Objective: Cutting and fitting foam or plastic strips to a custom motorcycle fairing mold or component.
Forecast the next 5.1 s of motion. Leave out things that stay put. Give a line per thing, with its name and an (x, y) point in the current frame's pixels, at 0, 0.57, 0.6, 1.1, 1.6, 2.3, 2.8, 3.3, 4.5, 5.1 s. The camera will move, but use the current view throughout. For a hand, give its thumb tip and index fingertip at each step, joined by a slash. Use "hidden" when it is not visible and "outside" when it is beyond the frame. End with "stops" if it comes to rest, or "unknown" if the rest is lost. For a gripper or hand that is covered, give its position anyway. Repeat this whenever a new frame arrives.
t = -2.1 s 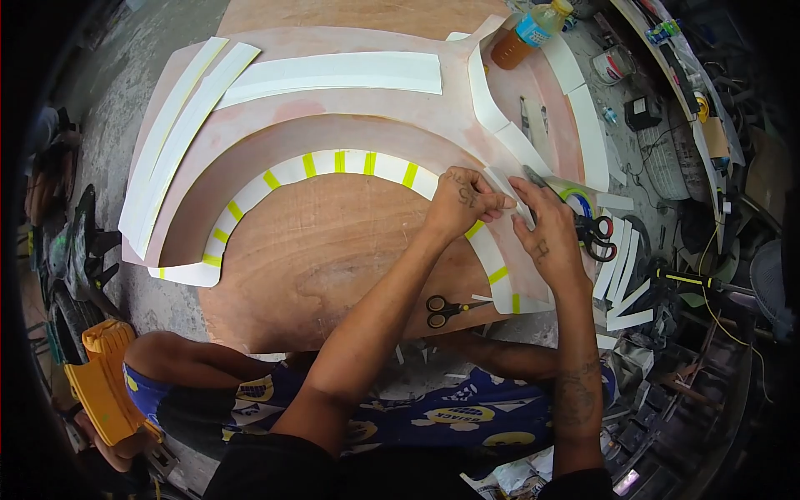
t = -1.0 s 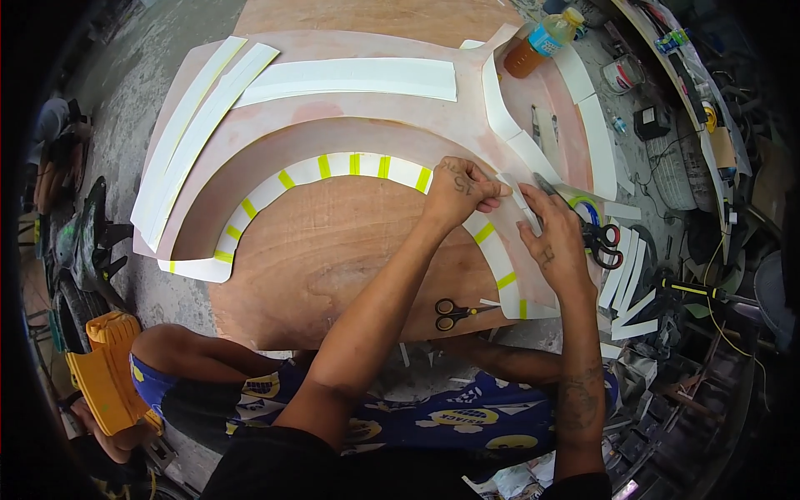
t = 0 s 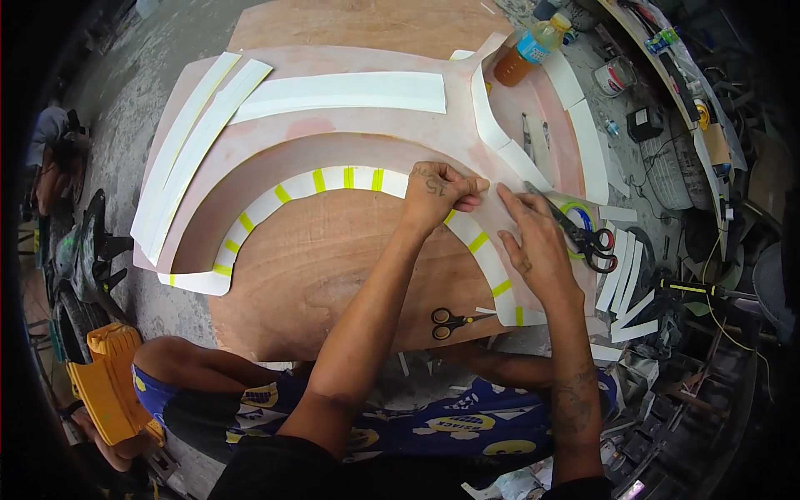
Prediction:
short white plastic strip: (502, 210) (492, 213) (491, 212) (509, 220) (513, 220) (516, 214) (514, 216) (512, 216) (520, 211) (515, 205)
left hand: (481, 182)/(464, 188) (482, 183)/(485, 192) (482, 182)/(484, 192) (496, 184)/(489, 200) (488, 203)/(482, 207) (493, 204)/(495, 210) (501, 204)/(491, 214) (501, 203)/(493, 213) (511, 202)/(482, 209) (484, 183)/(460, 203)
right hand: (511, 232)/(509, 184) (498, 233)/(504, 181) (498, 233)/(503, 181) (512, 265)/(524, 215) (519, 178)/(521, 164) (517, 205)/(520, 174) (516, 210)/(513, 179) (518, 208)/(516, 178) (528, 202)/(527, 171) (524, 199)/(525, 171)

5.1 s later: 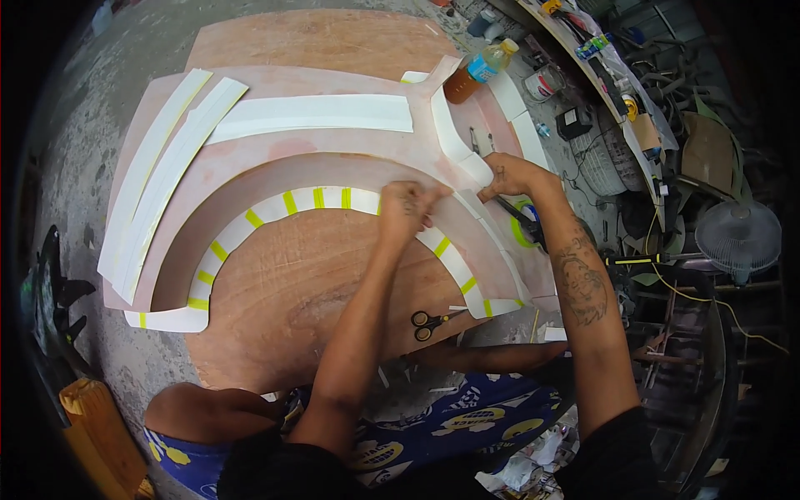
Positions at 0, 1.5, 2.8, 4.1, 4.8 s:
small black and yellow scissors: (432, 322) hidden (405, 305) (476, 272) (474, 277)
short white plastic strip: (472, 209) (463, 217) (461, 218) (472, 226) (470, 227)
left hand: (447, 192)/(426, 212) (428, 313)/(425, 304) (380, 321)/(379, 308) (452, 300)/(436, 290) (457, 292)/(438, 298)
right hand: (482, 203)/(478, 178) (477, 229)/(471, 224) (477, 235)/(468, 224) (481, 254)/(480, 232) (487, 247)/(485, 224)

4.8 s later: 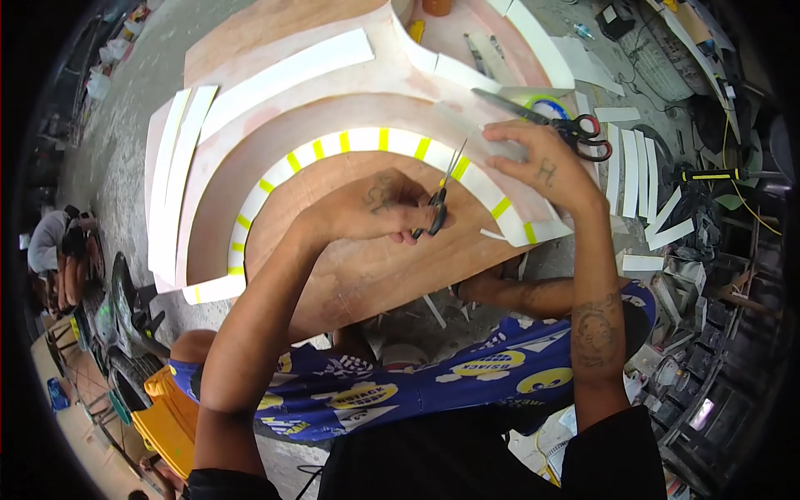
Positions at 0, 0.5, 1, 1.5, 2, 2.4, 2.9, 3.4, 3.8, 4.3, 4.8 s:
small black and yellow scissors: (440, 197) (431, 203) (449, 182) (452, 176) (451, 172) (455, 172) (456, 173) (455, 169) (453, 181) (447, 208) (443, 203)
short white plastic strip: (472, 140) (467, 136) (467, 138) (465, 138) (466, 137) (466, 138) (468, 139) (468, 135) (470, 142) (492, 145) (495, 136)
left hand: (441, 218)/(435, 228) (426, 228)/(423, 234) (447, 204)/(433, 213) (455, 194)/(441, 208) (454, 188)/(444, 202) (461, 188)/(446, 204) (462, 186)/(444, 203) (460, 186)/(439, 204) (461, 199)/(438, 217) (460, 232)/(436, 237) (462, 220)/(435, 222)
right hand: (497, 161)/(492, 134) (484, 176)/(478, 137) (481, 180)/(478, 144) (482, 179)/(479, 145) (480, 179)/(478, 143) (484, 178)/(480, 143) (485, 179)/(480, 143) (485, 177)/(481, 142) (486, 178)/(483, 145) (500, 151)/(493, 125) (503, 148)/(497, 121)

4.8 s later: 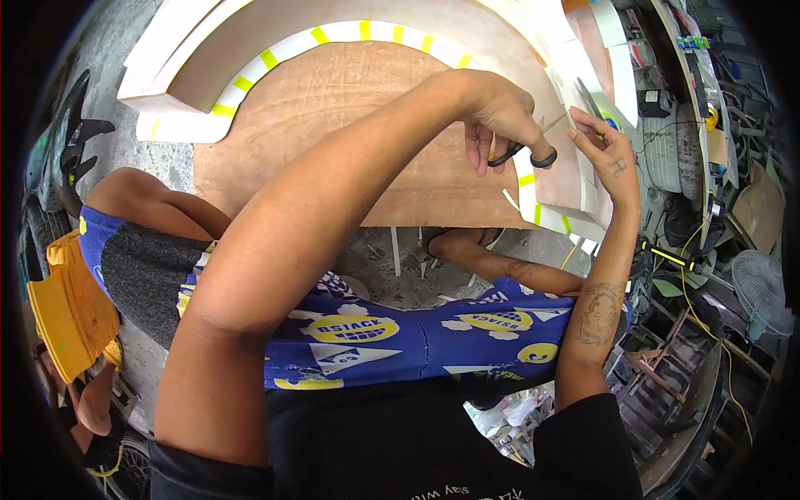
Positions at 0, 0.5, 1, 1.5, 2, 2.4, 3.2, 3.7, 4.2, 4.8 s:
small black and yellow scissors: (531, 145) (542, 136) (543, 124) (540, 123) (536, 126) (541, 126) (537, 128) (538, 128) (415, 130) (399, 136)
short white plastic strip: (569, 122) (566, 113) (558, 111) (553, 108) (554, 109) (555, 110) (558, 109) (560, 120) (567, 109) (545, 102)
left hand: (553, 167)/(500, 158) (563, 160)/(509, 152) (557, 143)/(514, 139) (554, 138)/(510, 134) (549, 137)/(509, 138) (551, 138)/(515, 139) (540, 138)/(520, 142) (539, 139)/(521, 144) (406, 150)/(398, 138) (545, 95)/(534, 104)
right hand: (574, 135)/(574, 113) (568, 137)/(573, 113) (552, 147)/(566, 120) (549, 146)/(564, 117) (548, 147)/(562, 118) (550, 149)/(564, 120) (551, 149)/(564, 120) (552, 148)/(565, 122) (558, 127)/(572, 102) (531, 143)/(554, 103)

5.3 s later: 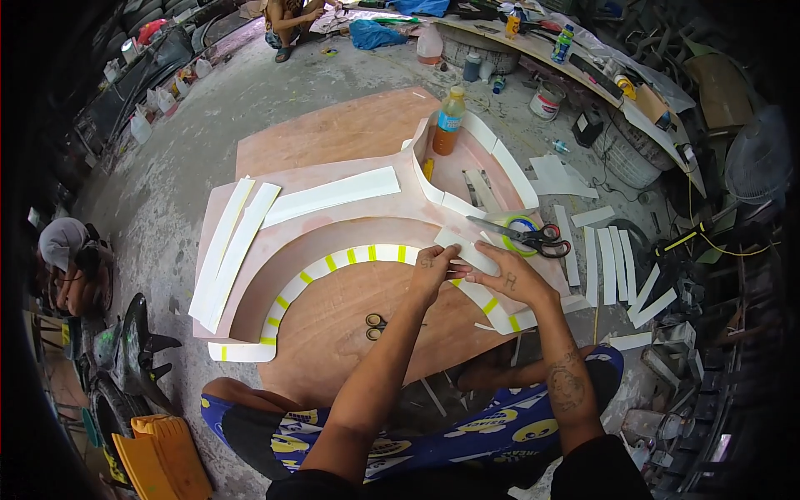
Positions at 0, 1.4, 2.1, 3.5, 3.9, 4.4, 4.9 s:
left hand: (457, 245)/(459, 250) (446, 231)/(456, 236) (407, 291)/(409, 293) (325, 379)/(327, 375) (328, 382)/(335, 371) (319, 385)/(328, 378) (360, 372)/(372, 364)
right hand: (472, 279)/(479, 243) (462, 301)/(494, 261) (443, 272)/(463, 228) (448, 272)/(473, 223) outside unknown

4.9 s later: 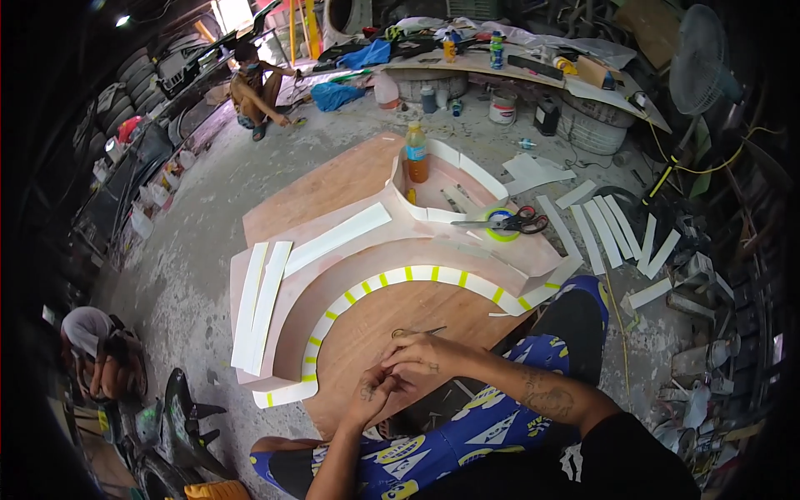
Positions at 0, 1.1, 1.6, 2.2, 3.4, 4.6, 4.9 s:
long white plastic strip: (266, 306) (266, 306) (266, 306) (266, 306) (266, 306) (393, 272) (464, 242)
left hand: (396, 380)/(405, 371) (404, 389)/(414, 364) (390, 374)/(380, 338) (389, 392)/(391, 340) (358, 350)/(363, 345) (395, 318)/(359, 286) (398, 329)/(393, 313)
right hand: (399, 373)/(386, 364) (403, 368)/(406, 361) (412, 347)/(416, 340) (399, 343)/(395, 334) (429, 328)/(433, 323) (404, 300)/(393, 293) (474, 233)/(469, 226)

